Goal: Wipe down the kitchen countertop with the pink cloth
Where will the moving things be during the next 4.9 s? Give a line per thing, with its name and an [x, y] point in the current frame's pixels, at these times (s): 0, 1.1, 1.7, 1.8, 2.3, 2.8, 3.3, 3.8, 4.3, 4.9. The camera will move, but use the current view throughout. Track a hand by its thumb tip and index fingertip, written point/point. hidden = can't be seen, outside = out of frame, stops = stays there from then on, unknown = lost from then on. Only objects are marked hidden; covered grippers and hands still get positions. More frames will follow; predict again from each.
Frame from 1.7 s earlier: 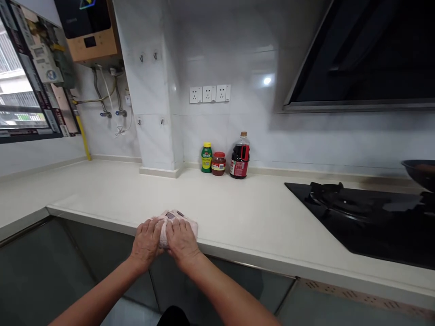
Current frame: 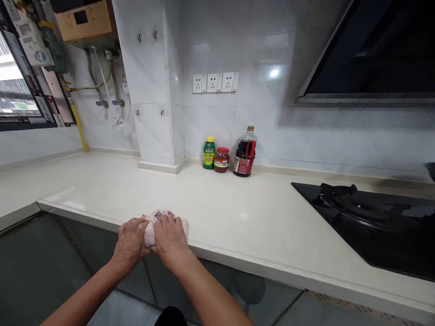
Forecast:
pink cloth: [160, 229] [323, 273] [201, 241] [173, 231] [204, 239] [344, 278] [314, 273] [262, 249] [257, 248] [245, 239]
left hand: [148, 241]/[147, 224] [321, 281]/[313, 276] [182, 254]/[189, 237] [156, 243]/[162, 229] [185, 248]/[191, 233] [339, 282]/[332, 279] [290, 297]/[294, 261] [196, 230]/[196, 222] [199, 233]/[197, 222] [199, 229]/[198, 221]

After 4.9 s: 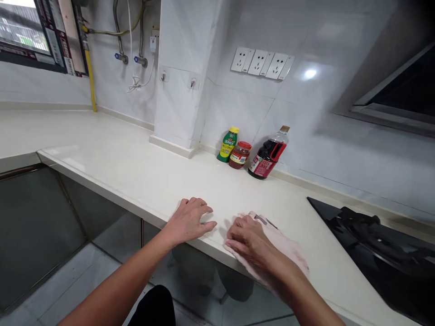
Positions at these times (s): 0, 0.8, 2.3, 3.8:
pink cloth: [268, 248] [265, 252] [291, 258] [202, 226]
left hand: [214, 224]/[213, 215] [212, 220]/[211, 214] [228, 253]/[233, 248] [183, 192]/[178, 191]
right hand: [226, 237]/[231, 246] [221, 226]/[223, 227] [270, 252]/[261, 248] [192, 235]/[189, 220]

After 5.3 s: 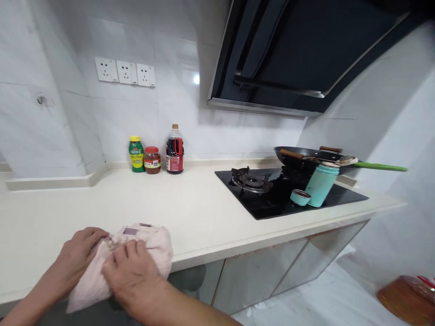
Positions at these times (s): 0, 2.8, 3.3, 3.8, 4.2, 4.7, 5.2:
pink cloth: [124, 264] hidden hidden hidden [204, 251] [156, 257] [243, 239]
left hand: [102, 243]/[109, 239] [204, 262]/[209, 250] [206, 262]/[213, 250] [191, 249]/[189, 248] [156, 236]/[156, 245] [147, 231]/[151, 232] [155, 242]/[154, 237]

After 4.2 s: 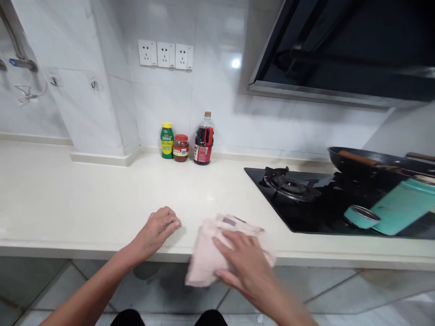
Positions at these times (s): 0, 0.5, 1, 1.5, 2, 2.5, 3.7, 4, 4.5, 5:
pink cloth: [226, 249] [177, 243] [271, 247] [355, 252] [365, 251] [272, 249] [365, 253] [291, 249] [223, 250] [291, 219]
left hand: [179, 223]/[178, 231] [171, 217]/[174, 218] [177, 228]/[176, 222] [172, 225]/[172, 220] [175, 231]/[175, 223] [180, 232]/[178, 224] [181, 231]/[180, 227] [183, 234]/[181, 229] [177, 233]/[177, 231] [175, 233]/[175, 231]
right hand: [217, 271]/[213, 241] [163, 254]/[156, 243] [273, 265]/[267, 242] [356, 268]/[350, 244] [368, 268]/[353, 239] [267, 254]/[265, 237] [363, 266]/[354, 242] [291, 258]/[284, 241] [234, 250]/[226, 236] [287, 212]/[301, 199]

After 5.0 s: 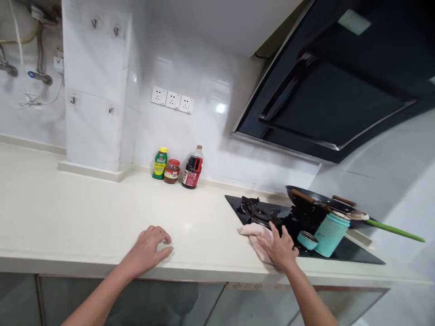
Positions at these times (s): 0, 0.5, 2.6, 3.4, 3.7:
pink cloth: [264, 242] [234, 234] [171, 203] [235, 254] [228, 231]
right hand: [260, 235]/[271, 225] [225, 237]/[227, 225] [171, 205]/[171, 198] [233, 257]/[234, 242] [219, 227]/[227, 220]

